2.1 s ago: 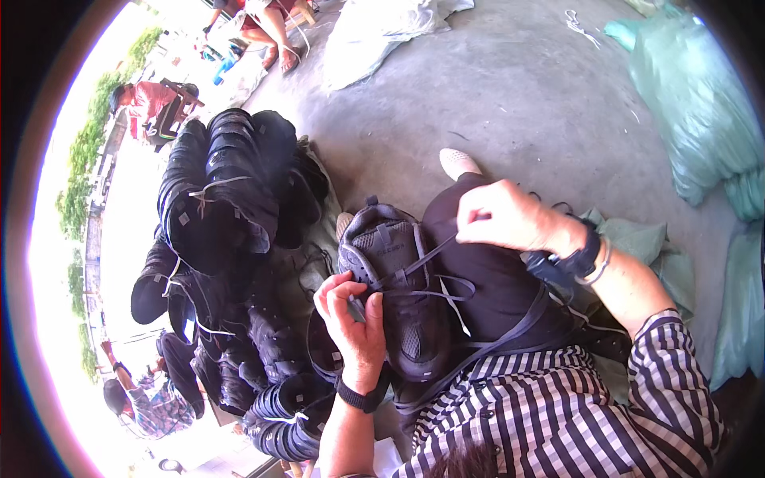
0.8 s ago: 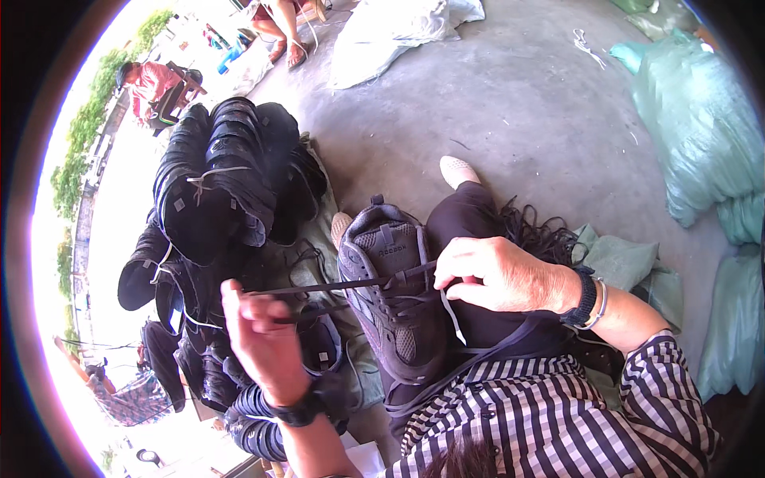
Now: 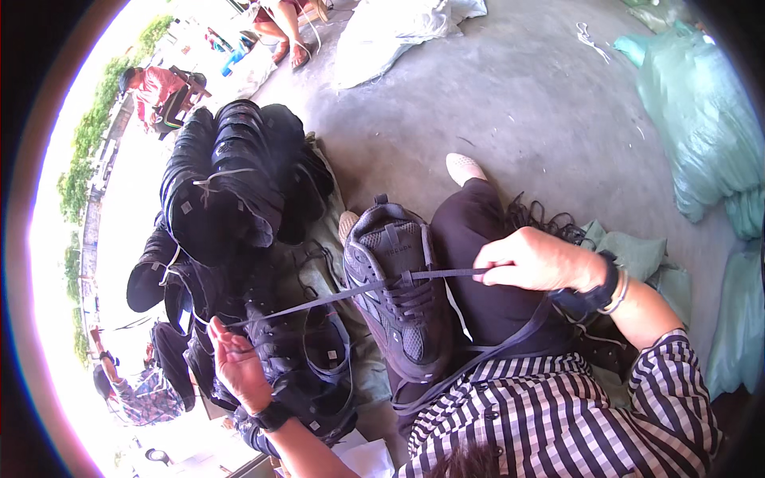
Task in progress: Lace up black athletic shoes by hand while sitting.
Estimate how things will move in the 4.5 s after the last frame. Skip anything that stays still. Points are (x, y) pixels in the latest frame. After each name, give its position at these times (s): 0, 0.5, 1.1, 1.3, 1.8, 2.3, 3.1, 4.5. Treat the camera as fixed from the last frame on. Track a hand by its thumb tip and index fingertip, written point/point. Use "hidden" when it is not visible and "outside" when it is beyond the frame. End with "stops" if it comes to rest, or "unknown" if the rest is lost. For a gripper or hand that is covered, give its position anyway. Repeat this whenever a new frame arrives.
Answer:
left hand: (215, 342)/(208, 322) (210, 383)/(212, 377) (247, 337)/(251, 341) (308, 287)/(321, 289) (369, 310)/(372, 326) (357, 296)/(369, 301) (373, 295)/(375, 301) (373, 303)/(380, 281)
right hand: (488, 280)/(480, 275) (640, 167)/(630, 162) (556, 185)/(545, 169) (455, 237)/(440, 217) (446, 270)/(454, 264) (445, 267)/(451, 264) (450, 270)/(449, 268) (434, 277)/(444, 271)

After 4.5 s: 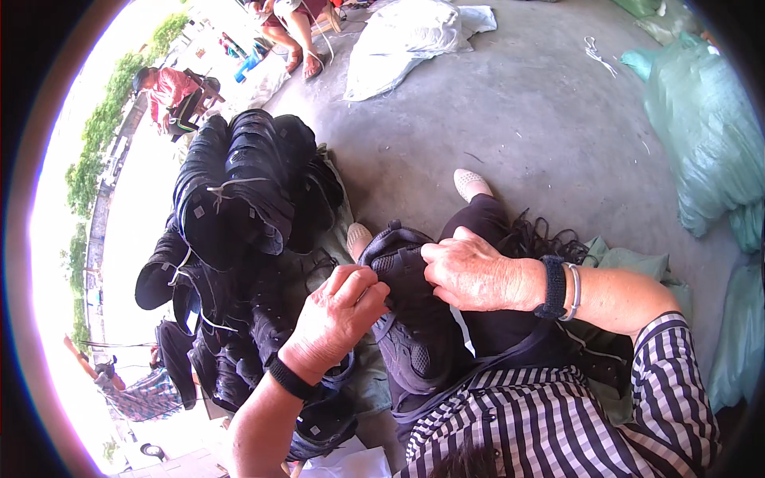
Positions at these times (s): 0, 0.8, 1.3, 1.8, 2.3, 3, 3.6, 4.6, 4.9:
black shoelace: (411, 299) (446, 281) (442, 284) (457, 284) (411, 296) (414, 297) (417, 288) (490, 254) (462, 248)
left hand: (377, 314)/(384, 293) (409, 298)/(413, 292) (410, 304)/(409, 291) (428, 296)/(434, 280) (367, 306)/(371, 285) (367, 302)/(378, 289) (392, 305)/(378, 302) (447, 269)/(449, 280) (412, 250)/(420, 273)
right hand: (436, 291)/(446, 285) (618, 123)/(593, 156) (524, 270)/(536, 260) unknown

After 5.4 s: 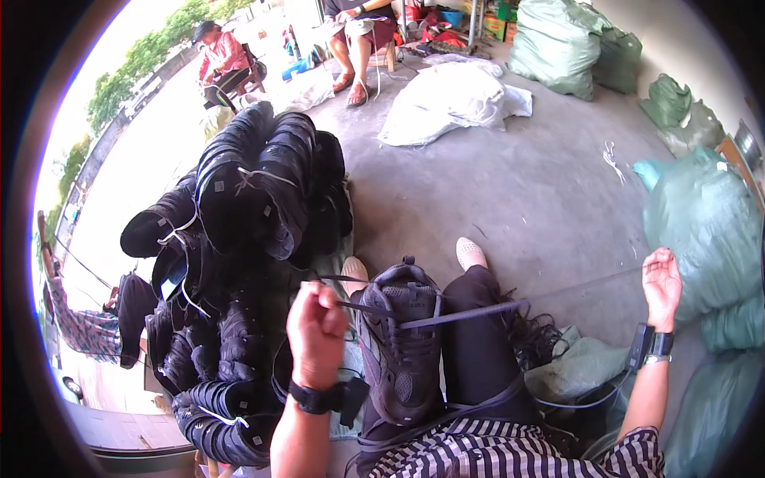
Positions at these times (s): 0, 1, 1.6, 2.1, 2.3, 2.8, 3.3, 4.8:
black athletic shoe upper: (403, 342) (399, 341) (403, 342) (403, 342) (406, 345) (406, 353) (410, 360) (402, 342)
black shoelace: (412, 324) (408, 333) (411, 335) (413, 333) (418, 329) (417, 326) hidden (457, 330)
left hand: (305, 283)/(314, 292) (312, 312)/(322, 312) (377, 334)/(377, 340) (381, 321)/(374, 332) (394, 320)/(382, 323) (391, 326)/(400, 313) (426, 321)/(420, 318) (456, 331)/(455, 317)
right hand: (670, 253)/(668, 255) (449, 321)/(453, 319) (450, 325)/(447, 320) (453, 327)/(451, 321) (454, 325)/(451, 320) (460, 321)/(458, 321) (453, 328)/(453, 322) (482, 307)/(485, 302)

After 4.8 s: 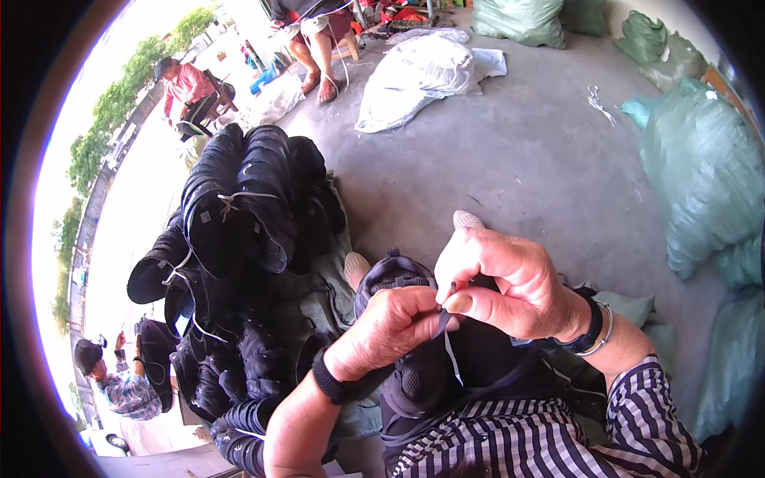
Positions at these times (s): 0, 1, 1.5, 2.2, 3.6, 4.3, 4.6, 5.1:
black shoelace: (441, 320) (394, 328) (400, 323) (400, 329) (405, 322) stops
left hand: (447, 318)/(445, 303) (234, 324)/(243, 305) (258, 341)/(261, 323) (214, 349)/(216, 333) (375, 313)/(367, 319) stops
right hand: (454, 297)/(457, 291) (455, 258)/(453, 262) (497, 266)/(494, 264) (442, 300)/(447, 297) (424, 298)/(423, 293) (433, 305)/(435, 296) (427, 302)/(434, 294) (421, 218)/(419, 211)

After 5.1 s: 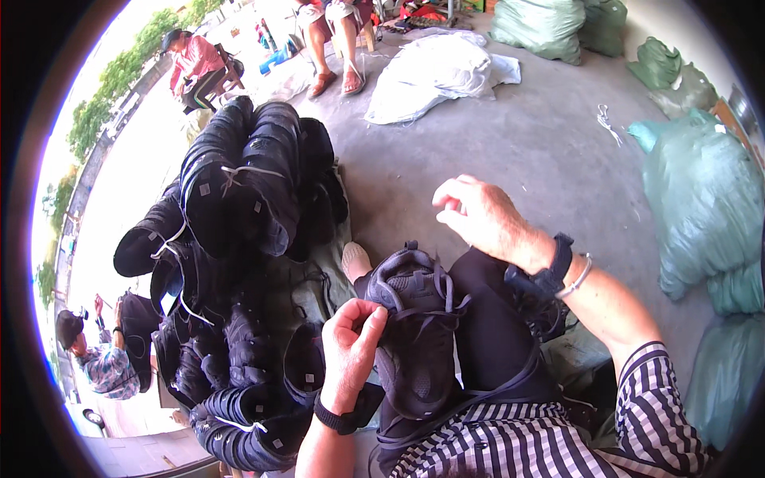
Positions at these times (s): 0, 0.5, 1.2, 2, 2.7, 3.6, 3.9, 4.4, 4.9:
black athletic shoe upper: (414, 331) (413, 334) (409, 333) (408, 333) (409, 331) (411, 331) (412, 333) (411, 331) (394, 331)
black shoelace: (421, 319) (415, 324) (417, 327) (415, 325) (415, 323) (418, 326) (418, 326) (415, 326) (387, 326)
left hand: (383, 311)/(381, 315) (390, 315)/(379, 321) (374, 339)/(375, 352) (370, 335)/(377, 345) (365, 336)/(373, 345) (371, 335)/(381, 351) (367, 329)/(382, 343) (372, 267)/(372, 252) (352, 277)/(363, 252)
right hand: (444, 211)/(443, 204) (408, 305)/(400, 304) (471, 280)/(468, 282) (451, 314)/(452, 324) (455, 359)/(456, 359) (461, 326)/(472, 325) (468, 314)/(477, 316) (665, 438)/(606, 455) (602, 418)/(581, 400)

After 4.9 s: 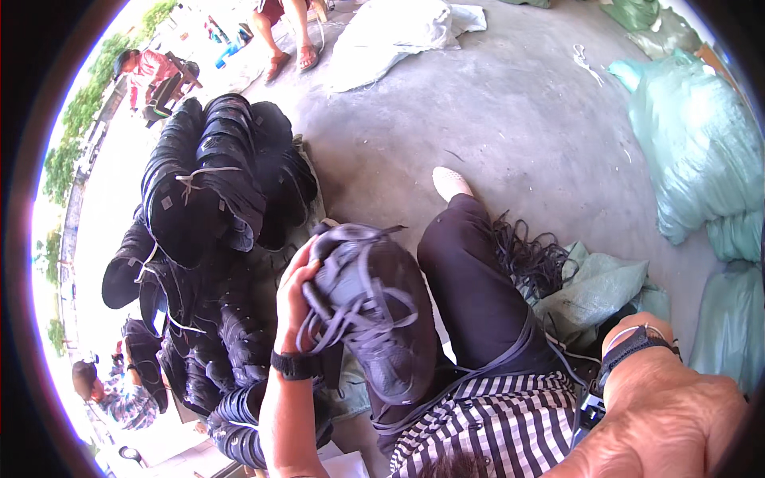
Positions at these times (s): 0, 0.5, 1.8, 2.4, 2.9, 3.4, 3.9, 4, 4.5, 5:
black athletic shoe upper: (373, 311) (340, 331) (344, 349) (285, 421) (359, 336) hidden hidden hidden hidden hidden
black shoelace: (362, 308) (313, 343) (317, 365) (335, 354) (353, 342) hidden hidden hidden hidden hidden
unlaced black athletic shoe upper: hidden (407, 339) (417, 303) (411, 329) (557, 217) (415, 276) (416, 279) (408, 298) (421, 300) (421, 296)
left hand: (316, 264)/(326, 234) (290, 292)/(303, 272) (277, 356)/(290, 341) (231, 389)/(233, 346) (294, 325)/(300, 311) (350, 236)/(373, 229) (340, 253)/(319, 230) (390, 281)/(335, 231) (419, 286)/(363, 234) (422, 276)/(367, 227)
right hand: (590, 431)/(561, 416) (375, 289)/(365, 265) (442, 206)/(417, 220) (418, 282)/(403, 246) (511, 216)/(482, 189) (412, 206)/(401, 197) (413, 213)/(406, 202) (405, 219)/(397, 201) (447, 255)/(435, 234) (461, 261)/(443, 226)

